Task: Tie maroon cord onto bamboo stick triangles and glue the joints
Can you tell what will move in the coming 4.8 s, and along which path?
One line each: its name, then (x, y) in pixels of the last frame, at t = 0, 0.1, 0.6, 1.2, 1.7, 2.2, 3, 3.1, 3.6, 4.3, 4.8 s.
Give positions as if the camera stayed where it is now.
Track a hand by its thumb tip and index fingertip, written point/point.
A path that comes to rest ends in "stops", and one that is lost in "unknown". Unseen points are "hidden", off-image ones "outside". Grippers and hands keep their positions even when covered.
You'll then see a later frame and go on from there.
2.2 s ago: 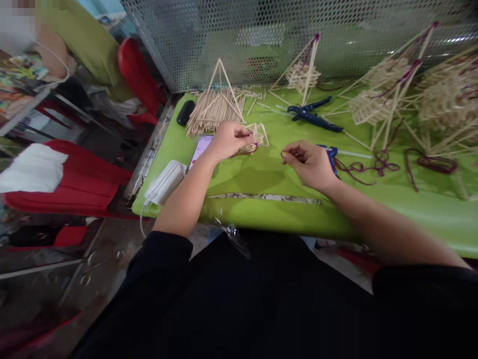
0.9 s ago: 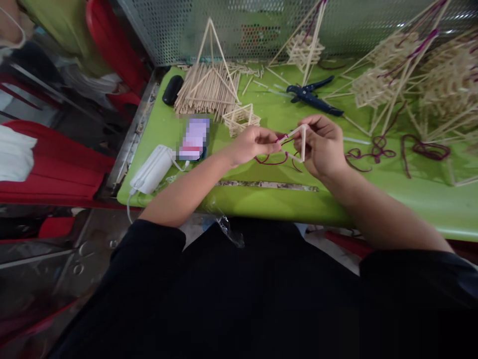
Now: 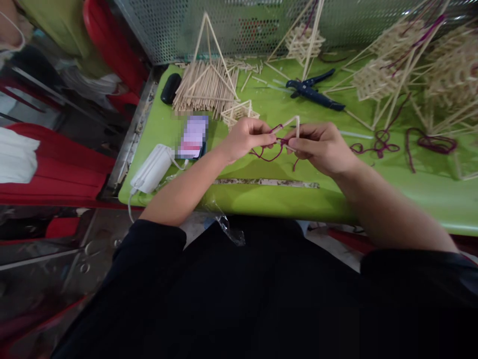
small bamboo stick triangle: (289, 131) (290, 130) (287, 127) (286, 133) (286, 144) (287, 154) (284, 162) (283, 164) (277, 157) stops
maroon cord piece: (273, 150) (273, 150) (273, 149) (277, 151) (286, 156) (282, 159) (280, 164) (280, 164) (275, 158) stops
left hand: (282, 140)/(270, 142) (282, 140)/(270, 142) (284, 134)/(270, 128) (286, 143)/(277, 142) (285, 146)/(276, 148) (288, 137)/(273, 143) (288, 159)/(289, 159) (290, 161)/(286, 162) (292, 142)/(282, 147) (289, 138)/(282, 143) (290, 138)/(281, 143)
right hand: (284, 144)/(284, 143) (284, 143)/(286, 142) (288, 136)/(290, 139) (284, 136)/(285, 146) (281, 140)/(286, 145) (281, 149)/(305, 136) (288, 154)/(299, 152) (288, 154)/(297, 154) (282, 152)/(286, 144) (281, 149)/(284, 143) (279, 147)/(285, 148)

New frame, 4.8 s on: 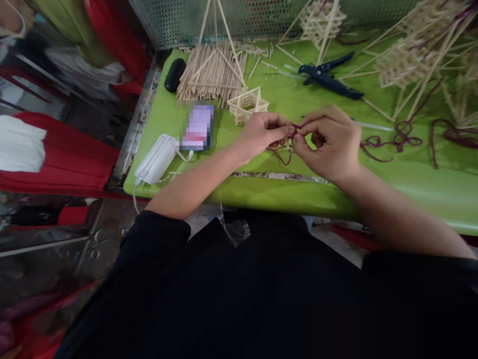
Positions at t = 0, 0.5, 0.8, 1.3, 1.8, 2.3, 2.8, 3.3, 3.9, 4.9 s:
small bamboo stick triangle: (288, 145) (288, 144) (288, 144) (287, 144) (287, 147) hidden hidden hidden (294, 131) (304, 152)
maroon cord piece: (285, 149) (285, 147) (285, 147) (285, 146) (289, 143) (293, 141) (296, 136) (295, 136) (297, 128) (303, 148)
left hand: (302, 127)/(291, 134) (303, 124)/(290, 133) (304, 125)/(293, 130) (298, 131)/(290, 128) (290, 132)/(288, 134) (285, 132)/(289, 139) (284, 134)/(289, 139) (296, 142)/(293, 138) (283, 128)/(282, 131) (296, 145)/(302, 144)
right hand: (289, 137)/(296, 139) (290, 137)/(296, 132) (290, 136)/(294, 135) (297, 133)/(301, 131) (293, 136)/(292, 131) (287, 147)/(293, 149) (301, 144)/(308, 147) (308, 138)/(313, 144) (344, 120)/(341, 124) (339, 118)/(336, 120)

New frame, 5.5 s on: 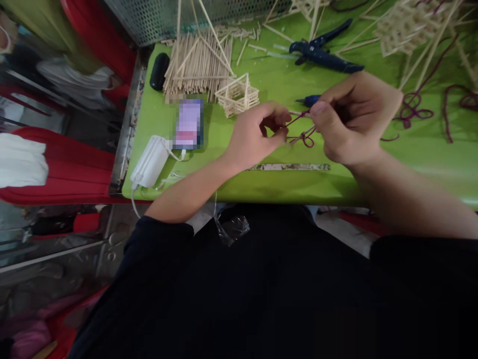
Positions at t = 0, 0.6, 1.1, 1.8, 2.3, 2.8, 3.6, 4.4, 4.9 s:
small bamboo stick triangle: (300, 131) (296, 113) (289, 97) (293, 99) (299, 103) (300, 101) (300, 103) (299, 109) (297, 111)
maroon cord piece: (300, 127) (296, 127) (292, 122) (289, 115) (294, 122) (296, 120) (296, 124) (296, 126) (300, 130)
left hand: (286, 127)/(287, 124) (280, 123)/(285, 121) (276, 108)/(280, 107) (281, 111)/(293, 102) (285, 113)/(294, 106) (282, 114)/(295, 103) (278, 134)/(293, 104) (292, 140)/(302, 117) (297, 137)/(302, 122)
right hand: (314, 110)/(314, 113) (313, 116)/(315, 119) (290, 141)/(308, 139) (277, 132)/(289, 136) (288, 131)/(306, 142) (309, 120)/(308, 135) (303, 132)/(306, 117) (297, 126)/(302, 133) (295, 132)/(303, 126)

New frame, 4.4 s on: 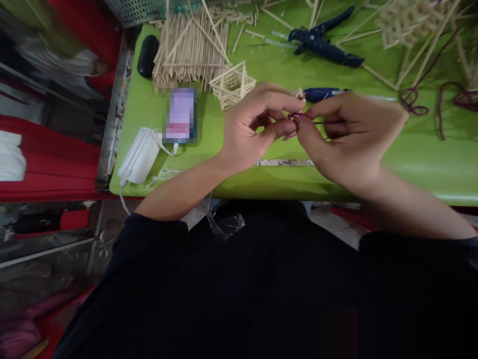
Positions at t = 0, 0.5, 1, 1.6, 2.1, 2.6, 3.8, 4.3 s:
small bamboo stick triangle: (299, 100) (297, 102) (303, 105) (310, 107) (312, 110) (315, 112) (299, 103) (305, 102)
maroon cord piece: (296, 119) (300, 123) (300, 127) (299, 124) (305, 126) (307, 123) (295, 111) (295, 109)
left hand: (291, 134)/(302, 108) (296, 130)/(303, 114) (295, 147)/(305, 120) (290, 135)/(302, 114) (283, 142)/(302, 116) (287, 141)/(306, 120) (298, 117)/(296, 94) (298, 117)/(288, 112)
right hand: (296, 119)/(301, 127) (295, 124)/(303, 118) (286, 124)/(298, 132) (299, 133)/(305, 153) (300, 139)/(312, 152) (307, 132)/(318, 147) (302, 121)/(297, 125) (299, 124)/(294, 128)

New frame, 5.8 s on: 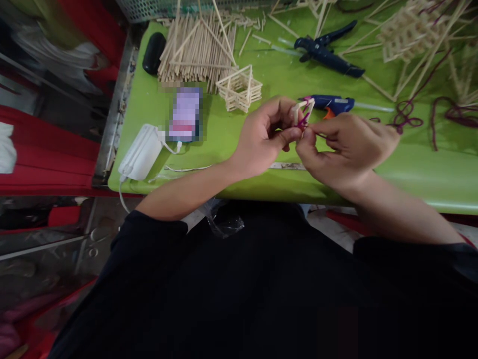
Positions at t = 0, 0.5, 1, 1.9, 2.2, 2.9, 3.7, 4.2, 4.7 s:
small bamboo stick triangle: (302, 111) (311, 114) (314, 112) (310, 110) (297, 109) stops
maroon cord piece: (303, 122) (304, 125) (301, 121) (300, 123) (301, 120) (298, 125) (297, 122) (294, 131) (300, 122)
right hand: (312, 132)/(308, 139) (318, 133)/(314, 141) (309, 133)/(304, 141) (313, 131)/(312, 138) (310, 132)/(312, 139) (312, 141)/(309, 145) (307, 137)/(306, 145) (298, 148)/(295, 151) (318, 122)/(312, 127)

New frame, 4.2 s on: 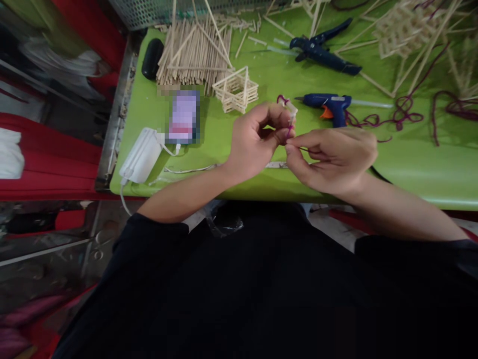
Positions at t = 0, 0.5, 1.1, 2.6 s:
maroon cord piece: (289, 131) (294, 122) (292, 123) (293, 127)
right hand: (292, 147)/(290, 151) (312, 121)/(306, 127) (290, 130)/(296, 131) (306, 126)/(316, 146)

